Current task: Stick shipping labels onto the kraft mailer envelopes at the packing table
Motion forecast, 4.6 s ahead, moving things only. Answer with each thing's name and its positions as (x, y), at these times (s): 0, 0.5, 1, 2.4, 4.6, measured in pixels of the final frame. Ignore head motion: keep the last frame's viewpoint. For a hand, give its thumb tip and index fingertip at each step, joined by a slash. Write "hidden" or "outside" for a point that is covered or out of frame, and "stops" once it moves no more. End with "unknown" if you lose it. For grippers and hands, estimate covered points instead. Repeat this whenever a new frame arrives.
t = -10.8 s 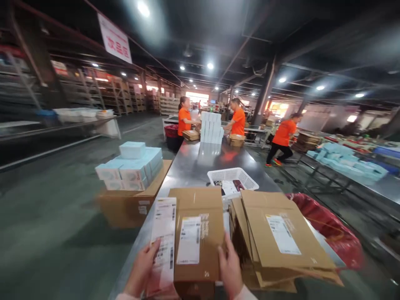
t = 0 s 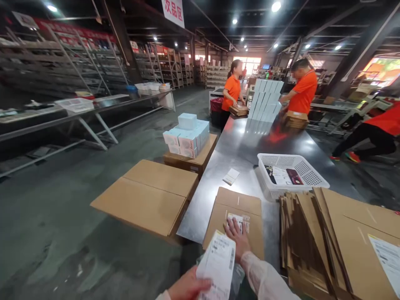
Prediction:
strip of white shipping labels: (217, 267) (213, 227) (229, 249) (228, 269) (222, 235)
kraft mailer envelope: (236, 223) (234, 230) hidden (341, 228) hidden
kraft mailer envelope: hidden hidden (235, 225) (235, 225) outside
left hand: (212, 281)/(222, 274) (216, 215)/(215, 215) (232, 261)/(224, 232) (227, 259)/(223, 268) (215, 242)/(216, 234)
right hand: (226, 237)/(225, 222) (246, 243)/(254, 244) unknown

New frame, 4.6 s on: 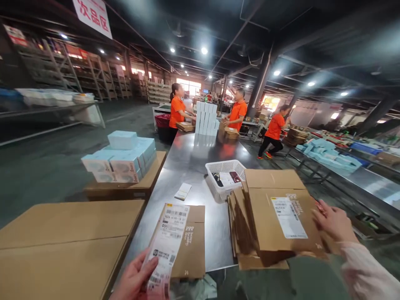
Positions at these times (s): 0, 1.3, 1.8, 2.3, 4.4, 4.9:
strip of white shipping labels: (166, 247) hidden hidden (164, 240) hidden (156, 247)
kraft mailer envelope: (283, 211) (248, 194) (248, 194) hidden hidden hidden
kraft mailer envelope: (188, 242) (188, 242) (186, 240) (271, 209) hidden hidden
right hand: (312, 200)/(316, 200) (168, 226)/(177, 212) (193, 249)/(202, 244) (301, 217)/(307, 208) unknown

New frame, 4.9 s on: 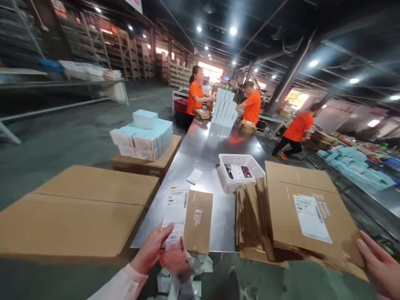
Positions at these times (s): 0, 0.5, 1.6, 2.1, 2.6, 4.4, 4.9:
strip of white shipping labels: (174, 223) (181, 253) outside (161, 268) (177, 234) (151, 258) (164, 215)
kraft mailer envelope: (194, 221) (194, 221) (194, 221) (189, 219) hidden (258, 190) (258, 190)
left hand: (175, 222)/(180, 220) (184, 245)/(188, 239) (149, 297)/outside unknown

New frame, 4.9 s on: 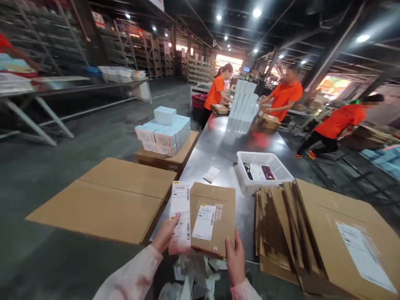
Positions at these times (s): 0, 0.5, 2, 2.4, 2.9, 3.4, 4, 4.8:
strip of white shipping labels: (180, 217) (194, 242) (192, 254) (175, 256) (182, 221) (192, 235) (197, 268) (177, 284)
kraft mailer envelope: (211, 219) (289, 201) (289, 201) (289, 201) (289, 201) hidden hidden hidden
kraft mailer envelope: hidden (209, 220) (209, 220) (209, 220) (203, 222) (358, 252) (321, 221) (321, 221)
left hand: (185, 214)/(186, 219) (197, 245)/(200, 242) unknown

